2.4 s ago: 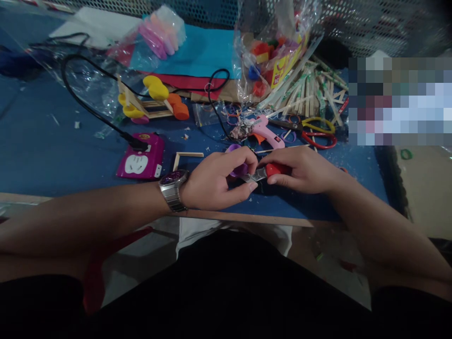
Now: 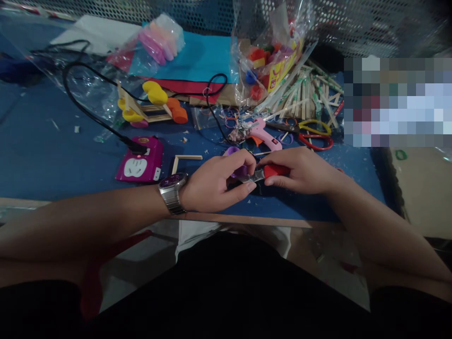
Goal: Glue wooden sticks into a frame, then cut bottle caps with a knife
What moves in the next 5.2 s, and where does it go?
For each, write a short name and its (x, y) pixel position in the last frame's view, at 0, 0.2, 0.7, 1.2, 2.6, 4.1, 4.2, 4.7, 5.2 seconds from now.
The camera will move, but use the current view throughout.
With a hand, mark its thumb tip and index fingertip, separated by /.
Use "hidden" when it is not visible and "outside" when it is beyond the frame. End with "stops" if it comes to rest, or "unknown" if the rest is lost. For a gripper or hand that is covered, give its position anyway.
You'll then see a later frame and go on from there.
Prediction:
left hand: (252, 186)/(250, 176) (253, 186)/(250, 176) (251, 185)/(249, 175) (253, 187)/(247, 178) (252, 185)/(248, 177) (253, 175)/(248, 178) (251, 177)/(247, 178) stops

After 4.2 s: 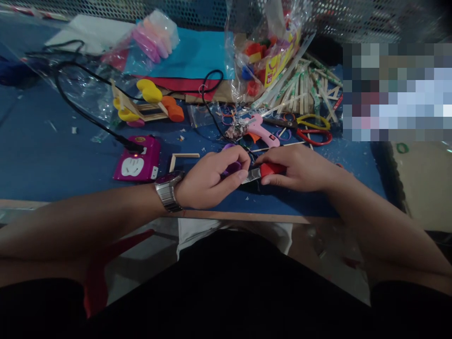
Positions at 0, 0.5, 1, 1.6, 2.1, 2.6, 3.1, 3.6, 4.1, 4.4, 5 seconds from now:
left hand: (248, 173)/(244, 175) (248, 176)/(244, 174) (248, 177)/(244, 175) (249, 182)/(245, 181) (248, 178)/(245, 178) (252, 183)/(245, 175) stops

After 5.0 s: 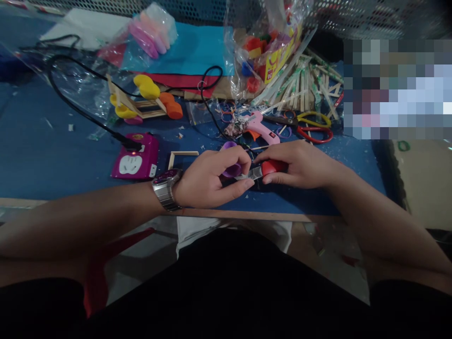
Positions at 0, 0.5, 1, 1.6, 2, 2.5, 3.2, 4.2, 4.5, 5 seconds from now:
red utility knife: (270, 168) (268, 171) (270, 160) (269, 165) (271, 159) (272, 158) (272, 161) stops
purple bottle cap: (233, 169) (237, 177) (232, 160) (230, 166) (227, 163) (228, 157) (229, 161) (236, 169) (234, 164) (231, 164)
left hand: (252, 181)/(245, 177) (251, 186)/(247, 181) (252, 174)/(243, 165) (247, 180)/(239, 173) (249, 172)/(240, 168) (237, 165)/(241, 159) (241, 164)/(242, 164) (237, 179)/(247, 173) (238, 173)/(246, 169) (239, 171)/(242, 170)
right hand: (261, 183)/(254, 167) (261, 189)/(253, 168) (260, 175)/(256, 162) (259, 180)/(253, 164) (260, 173)/(258, 164) (262, 171)/(261, 164) (260, 175)/(260, 166) stops

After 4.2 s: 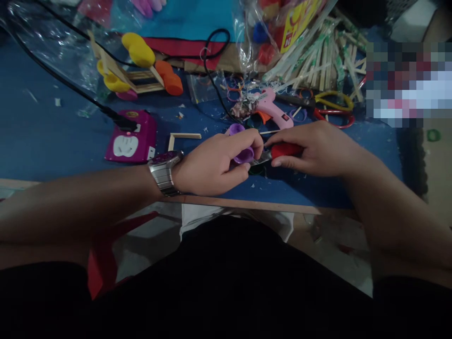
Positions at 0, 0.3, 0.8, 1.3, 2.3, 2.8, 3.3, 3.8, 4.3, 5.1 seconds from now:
purple bottle cap: (243, 155) (242, 149) (238, 148) (237, 148) (240, 161) (239, 160) (239, 160) (241, 166) (243, 170) (243, 169)
left hand: (244, 166)/(256, 159) (245, 159)/(255, 155) (247, 157)/(251, 156) (249, 157)/(251, 157) (255, 169)/(253, 169) (256, 168)/(253, 168) (258, 167)/(254, 168) (256, 173)/(254, 170) stops
right hand: (269, 164)/(263, 150) (269, 165)/(265, 152) (271, 165)/(265, 151) (270, 166)/(265, 152) (270, 173)/(262, 156) (271, 172)/(262, 153) (271, 172)/(263, 155) (270, 174)/(262, 158) stops

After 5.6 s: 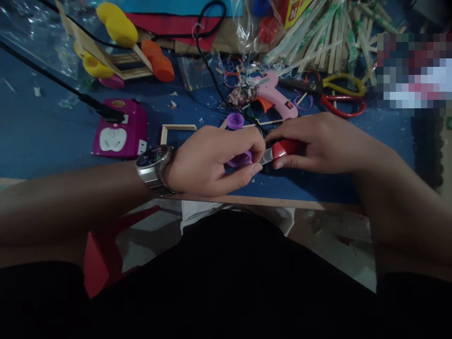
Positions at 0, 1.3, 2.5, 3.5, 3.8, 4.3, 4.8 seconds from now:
red utility knife: (282, 149) (289, 135) (296, 128) (289, 135) (283, 141) stops
purple bottle cap: (239, 159) (236, 131) (226, 112) (233, 119) (234, 123) (242, 148) (239, 146)
left hand: (258, 166)/(255, 164) (266, 155)/(252, 131) (253, 118)/(244, 117) (253, 124)/(248, 122) (250, 133)/(251, 127) (250, 159)/(258, 152) (256, 156)/(256, 150)
right hand: (272, 170)/(259, 150) (276, 153)/(275, 135) (283, 146)/(276, 135) (278, 156)/(273, 138) (273, 158)/(271, 144) (273, 160)/(266, 149) (272, 159)/(268, 147)

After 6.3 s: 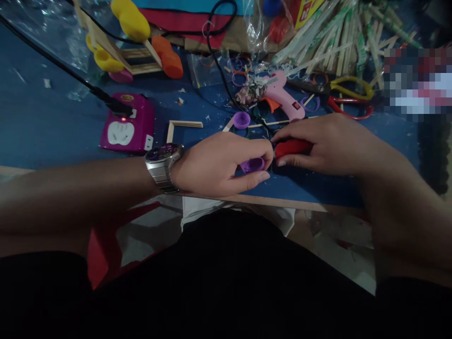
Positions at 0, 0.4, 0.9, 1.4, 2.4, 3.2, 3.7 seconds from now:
red utility knife: (285, 149) (285, 147) (288, 143) (289, 140) (289, 142) (287, 150) (286, 149)
purple bottle cap: (251, 165) (250, 159) (247, 138) (243, 129) (246, 134) (250, 164) (252, 171)
left hand: (266, 176)/(264, 169) (269, 169)/(265, 166) (268, 145)/(265, 144) (266, 135)/(262, 136) (270, 142)/(263, 142) (266, 172)/(262, 169) (266, 181)/(261, 175)
right hand: (276, 163)/(268, 146) (276, 161)/(270, 147) (277, 158)/(275, 146) (278, 158)/(279, 146) (279, 160)/(277, 146) (278, 169)/(269, 151) (276, 166)/(268, 149)

